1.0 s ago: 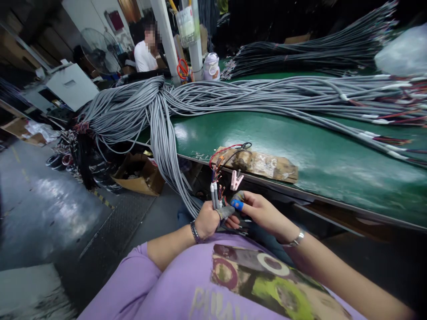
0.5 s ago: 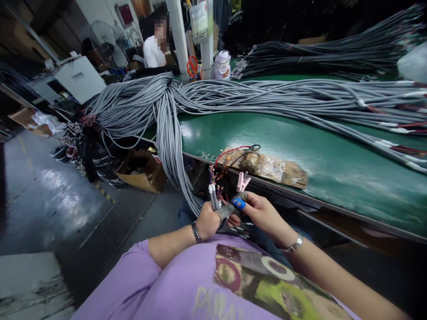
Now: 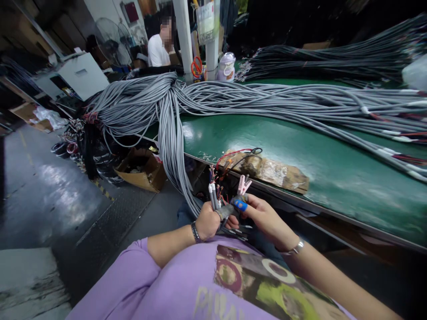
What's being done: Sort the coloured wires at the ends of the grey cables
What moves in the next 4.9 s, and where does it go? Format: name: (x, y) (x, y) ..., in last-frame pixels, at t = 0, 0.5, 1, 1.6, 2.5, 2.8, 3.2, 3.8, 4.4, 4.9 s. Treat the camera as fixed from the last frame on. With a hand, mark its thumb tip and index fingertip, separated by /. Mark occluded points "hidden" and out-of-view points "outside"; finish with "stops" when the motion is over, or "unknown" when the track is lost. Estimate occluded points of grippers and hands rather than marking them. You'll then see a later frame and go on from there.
bunch of grey cables with coloured wire ends: (214, 197) (212, 196) (222, 186) (221, 188) (220, 191) (219, 193) (217, 191) stops
left hand: (235, 204)/(234, 214) (233, 203)/(233, 213) (244, 201)/(244, 209) (244, 203)/(242, 211) (246, 197)/(246, 208) (244, 201)/(244, 212) (242, 196)/(244, 206) (243, 198)/(244, 208) (238, 194)/(239, 202) (238, 195)/(241, 206)
right hand: (234, 203)/(237, 208) (243, 196)/(247, 204) (253, 178)/(241, 190) (256, 174)/(238, 185) (253, 174)/(235, 185) (255, 173)/(238, 184) (253, 179)/(244, 189) (253, 176)/(235, 185) (253, 176)/(230, 189) (253, 177)/(234, 184)

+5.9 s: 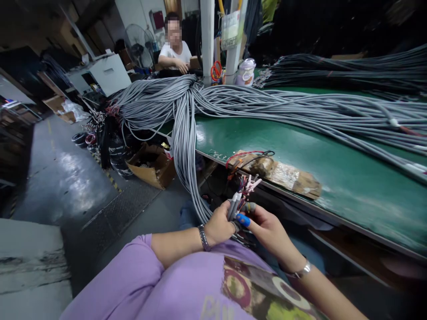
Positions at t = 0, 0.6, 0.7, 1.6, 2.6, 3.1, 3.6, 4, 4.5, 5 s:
bunch of grey cables with coloured wire ends: (234, 206) (227, 201) (227, 200) (224, 198) (230, 202) (218, 192) (225, 199) (237, 208) (228, 201) (226, 195)
left hand: (250, 226)/(245, 207) (246, 212)/(247, 204) (245, 211)/(246, 208) (240, 202)/(247, 208) (247, 214)/(240, 216) (232, 197)/(229, 204) (240, 208)/(232, 212) (250, 223)/(239, 227) (241, 213)/(233, 218) (240, 202)/(235, 214)
right hand: (236, 218)/(235, 212) (244, 209)/(243, 216) (244, 207)/(243, 213) (242, 214)/(240, 219) (238, 206)/(241, 209) (238, 200)/(243, 207) (234, 200)/(237, 206) (244, 194)/(247, 200) (234, 205)/(234, 205) (241, 199)/(242, 206)

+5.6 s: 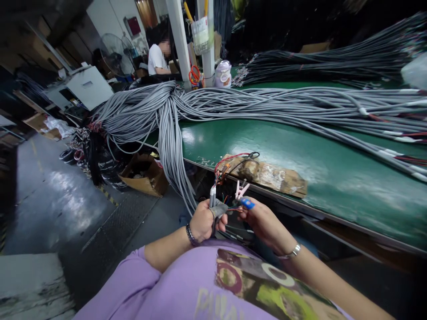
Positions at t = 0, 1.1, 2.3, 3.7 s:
bunch of grey cables with coloured wire ends: (213, 197) (223, 196) (223, 198) (225, 208)
left hand: (229, 204)/(222, 212) (237, 209)/(235, 211) (241, 206)/(235, 210) (240, 214)/(235, 220)
right hand: (242, 200)/(240, 207) (248, 180)/(235, 189) (249, 181)/(237, 189) (238, 205)/(235, 206)

